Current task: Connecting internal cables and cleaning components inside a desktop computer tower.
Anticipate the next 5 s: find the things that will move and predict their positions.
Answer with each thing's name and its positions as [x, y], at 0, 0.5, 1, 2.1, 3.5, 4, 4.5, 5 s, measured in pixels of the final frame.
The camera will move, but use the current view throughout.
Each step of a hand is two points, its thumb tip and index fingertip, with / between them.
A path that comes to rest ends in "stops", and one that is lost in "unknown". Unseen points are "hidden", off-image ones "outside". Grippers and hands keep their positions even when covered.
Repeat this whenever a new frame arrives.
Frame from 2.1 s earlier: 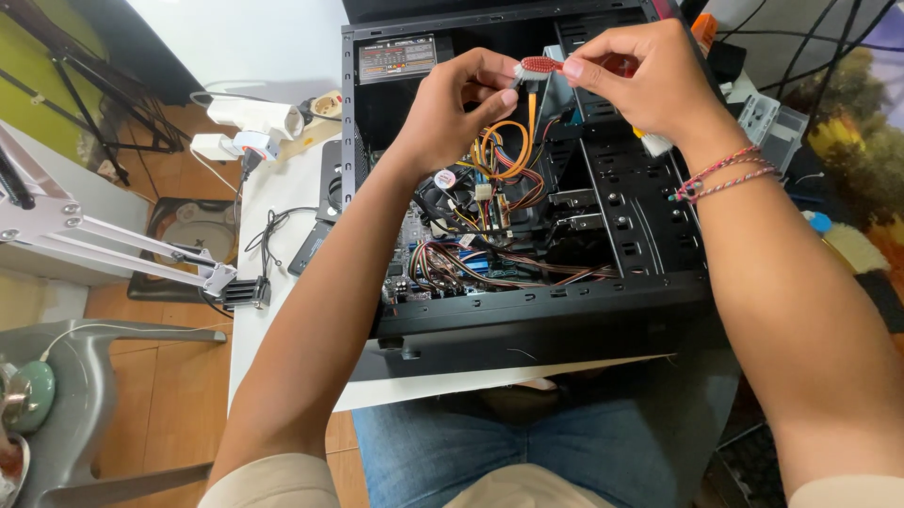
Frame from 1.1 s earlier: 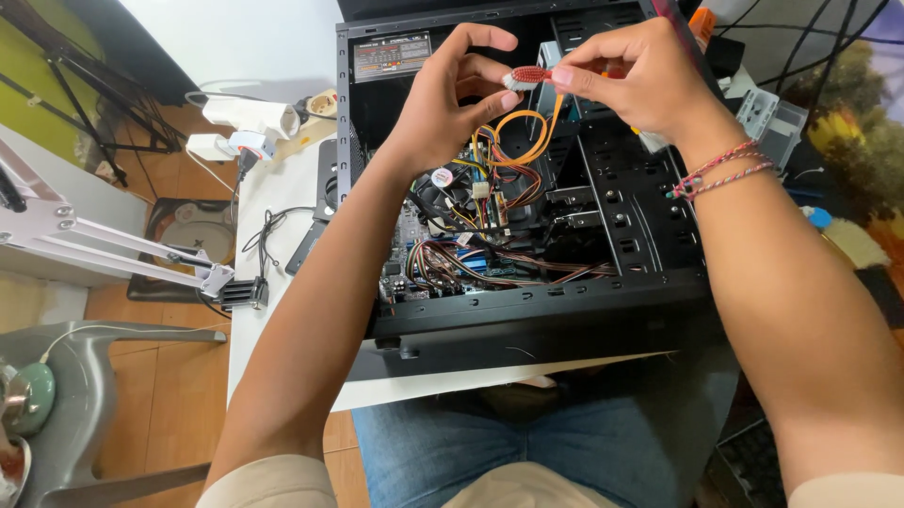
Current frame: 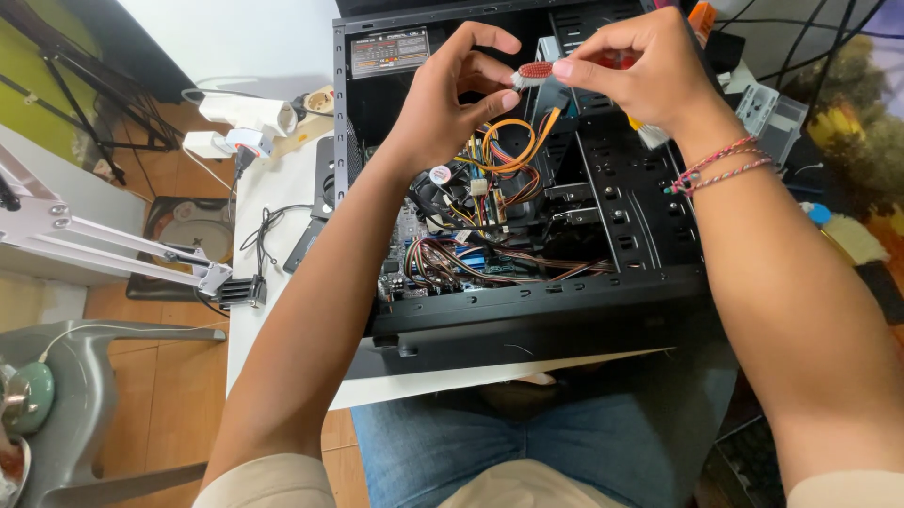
red toothbrush: [596, 62] [598, 59] [589, 70] [589, 76] [596, 68] [626, 54] [623, 146] [620, 161]
orange SATA cable: [507, 145] [514, 160] [524, 171] [512, 177] [483, 147] [490, 122] stops
left hand: [516, 96]/[510, 47] [510, 89]/[508, 47] [512, 90]/[509, 47] [502, 108]/[512, 62] [511, 119]/[505, 52] [506, 119]/[510, 60] [506, 125]/[516, 70] [505, 128]/[519, 74]
right hand: [562, 73]/[571, 67] [567, 70]/[577, 62] [555, 89]/[565, 78] [562, 98]/[571, 80] [561, 88]/[575, 75] [612, 59]/[612, 51] [601, 123]/[611, 109] [619, 79]/[638, 77]

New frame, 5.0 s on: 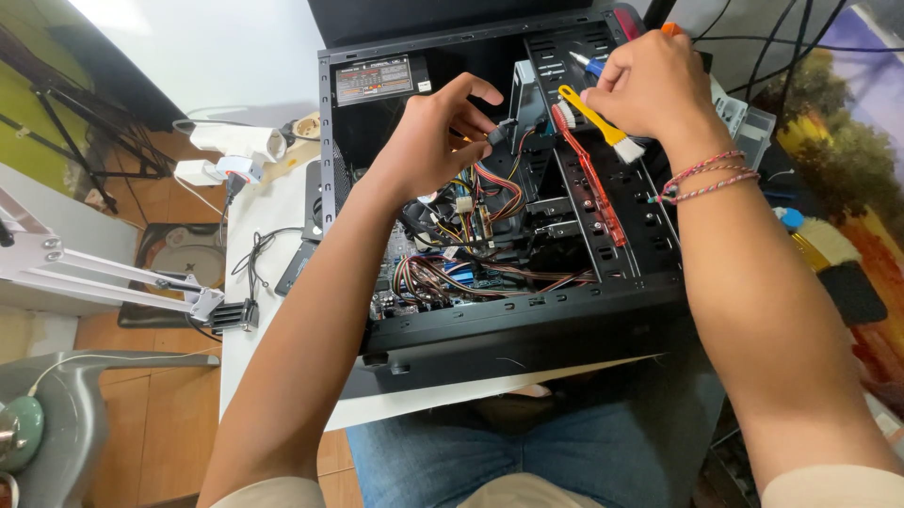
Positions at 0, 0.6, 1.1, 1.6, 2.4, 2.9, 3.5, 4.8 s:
small yellow-handled brush: [599, 121] [608, 98] [481, 106] [486, 114] [472, 123] [470, 123] [485, 112] [463, 119]
orange SATA cable: [469, 144] [467, 143] [458, 146] [458, 148] [458, 147] [457, 147] [456, 146] [462, 162]
left hand: [484, 150]/[494, 99] [482, 147]/[491, 123] [481, 150]/[497, 112] [479, 147]/[492, 122] [477, 150]/[486, 87] [479, 148]/[487, 88] [475, 152]/[486, 86] [463, 126]/[474, 75]
right hand: [591, 98]/[609, 96] [599, 94]/[629, 93] [523, 95]/[520, 97] [531, 95]/[518, 87] [519, 104]/[510, 101] [526, 98]/[519, 101] [532, 89]/[525, 91] [548, 72]/[534, 77]

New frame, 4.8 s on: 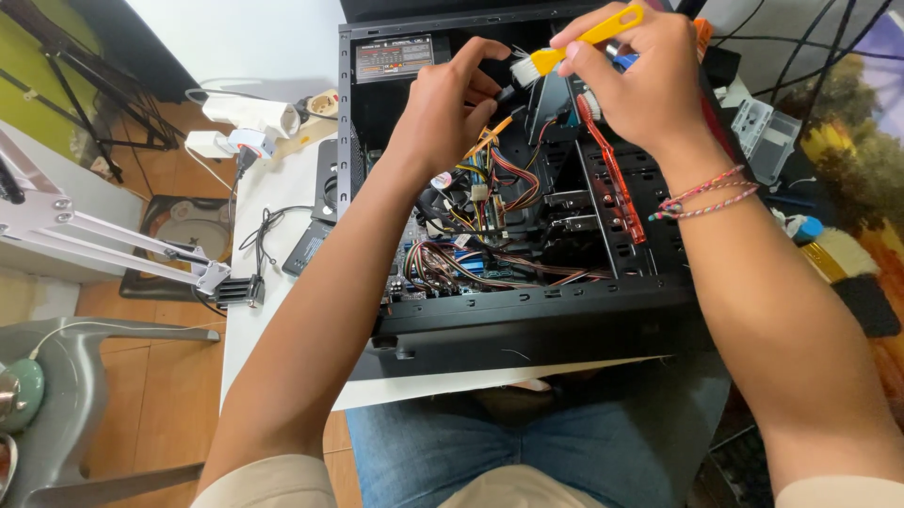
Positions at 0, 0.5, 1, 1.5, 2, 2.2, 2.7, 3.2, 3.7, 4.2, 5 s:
small yellow-handled brush: [576, 44] [564, 42] [551, 61] [552, 66] [568, 45] [562, 49] [566, 62] [577, 47] [569, 45] [578, 36] [575, 34]
orange SATA cable: [482, 143] [484, 149] [484, 149] [485, 148] [497, 156] [500, 161] [499, 168] [503, 164] [505, 162] [508, 161] [499, 167]
left hand: [485, 104]/[502, 51] [476, 86]/[486, 41] [478, 82]/[471, 38] [479, 82]/[467, 38] [480, 80]/[485, 58] [481, 85]/[482, 65] [487, 101]/[495, 83] [489, 98]/[496, 79] [491, 96]/[498, 78] [495, 97]/[498, 77] [492, 88]/[497, 73]
right hand: [582, 51]/[566, 56] [565, 50]/[551, 43] [549, 77]/[535, 66] [542, 84]/[528, 73] [566, 47]/[554, 43] [568, 44]/[550, 44] [568, 54]/[556, 58] [586, 31]/[570, 41] [573, 40]/[559, 47] [587, 27]/[566, 38] [597, 7]/[570, 34]

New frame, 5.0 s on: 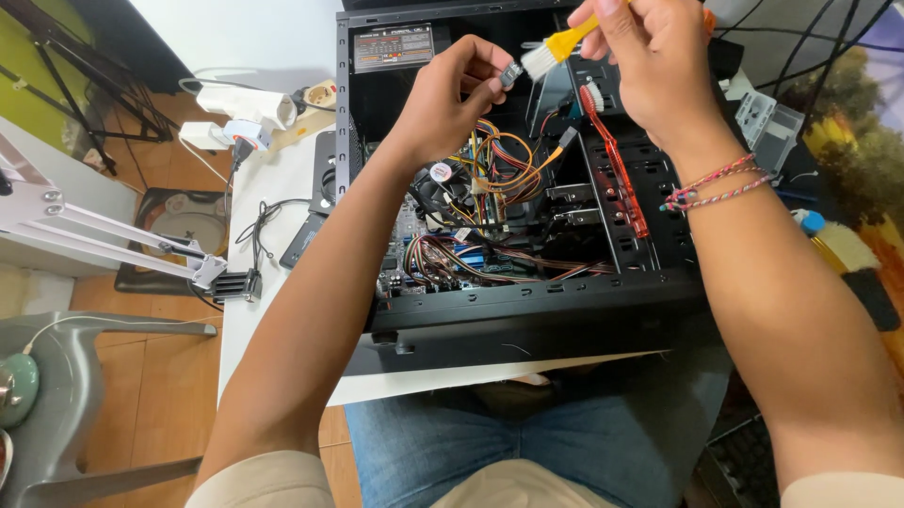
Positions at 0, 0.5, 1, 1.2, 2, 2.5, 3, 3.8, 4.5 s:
red toothbrush: [616, 159] [616, 159] [616, 159] [616, 159] [616, 159] [616, 159] [616, 159] [616, 159] [587, 125]
small yellow-handled brush: [585, 27] [585, 31] [582, 32] [583, 32] [576, 35] [574, 38] [628, 63] [617, 100] hidden
orange SATA cable: [504, 162] [501, 165] [501, 167] [501, 166] [504, 168] [506, 166] [500, 161] [489, 140] [494, 131]
right hand: outside/[580, 28] [591, 1]/[571, 40] [597, 6]/[573, 38] [592, 11]/[570, 40] [584, 17]/[562, 41] [566, 21]/[556, 39] outside/[619, 43] [619, 97]/[619, 74] [570, 87]/[585, 89]

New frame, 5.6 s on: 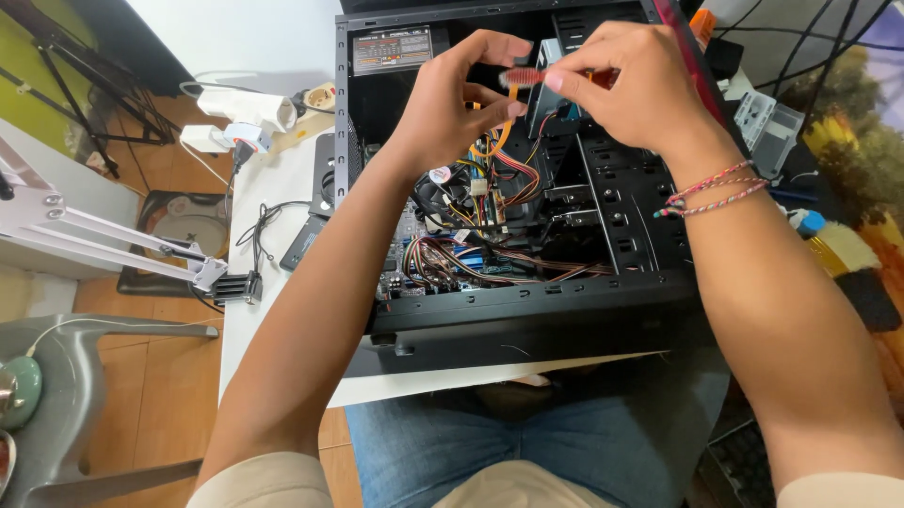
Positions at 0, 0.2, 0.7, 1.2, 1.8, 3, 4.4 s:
red toothbrush: [590, 78] [589, 86] [601, 55] [585, 97] [576, 108] [573, 113] [585, 71]
orange SATA cable: [499, 130] [499, 131] [498, 119] [492, 121] [492, 115] [493, 122] [521, 119]
left hand: [519, 105]/[522, 47] [521, 105]/[525, 48] [518, 95]/[511, 33] [508, 79]/[498, 14] [505, 72]/[493, 6] [506, 67]/[498, 5] [477, 47]/[481, 13]
right hand: [558, 84]/[561, 77] [549, 93]/[554, 84] [573, 58]/[582, 59] [542, 118]/[552, 102] [536, 138]/[544, 118] [530, 147]/[537, 127] [562, 73]/[553, 64]

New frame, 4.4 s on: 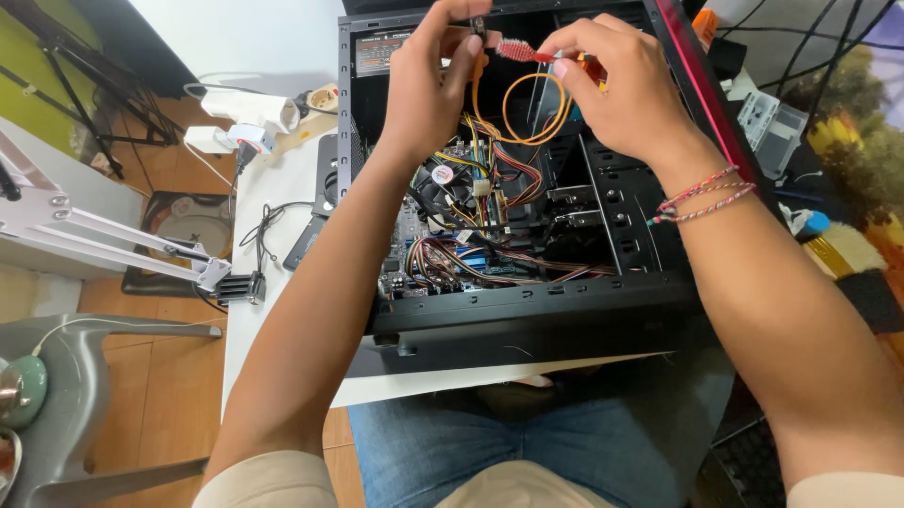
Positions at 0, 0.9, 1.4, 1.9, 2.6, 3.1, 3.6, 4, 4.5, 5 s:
red toothbrush: [585, 63] [568, 91] [589, 71] [587, 89] [599, 60] [588, 58] [588, 59] [607, 56] [603, 64] [608, 66]
orange SATA cable: [520, 113] [524, 137] [513, 110] [504, 58] [543, 89] [540, 48] [537, 68] [519, 54] [527, 56] [530, 52]
left hand: [474, 40]/[479, 5] [481, 37]/[493, 13] [484, 37]/[489, 9] [487, 26]/[476, 6] [534, 73]/[524, 39] [546, 122]/[539, 91] [534, 166]/[555, 95] [535, 137]/[531, 50] [542, 150]/[541, 49] [544, 159]/[543, 52]
right hand: [562, 66]/[552, 57] [538, 109]/[526, 97] [566, 68]/[571, 62] [555, 97]/[565, 84] [553, 84]/[563, 77] [555, 67]/[557, 57] [551, 67]/[562, 54] [589, 47]/[574, 59] [573, 72]/[583, 66] [582, 73]/[588, 62]

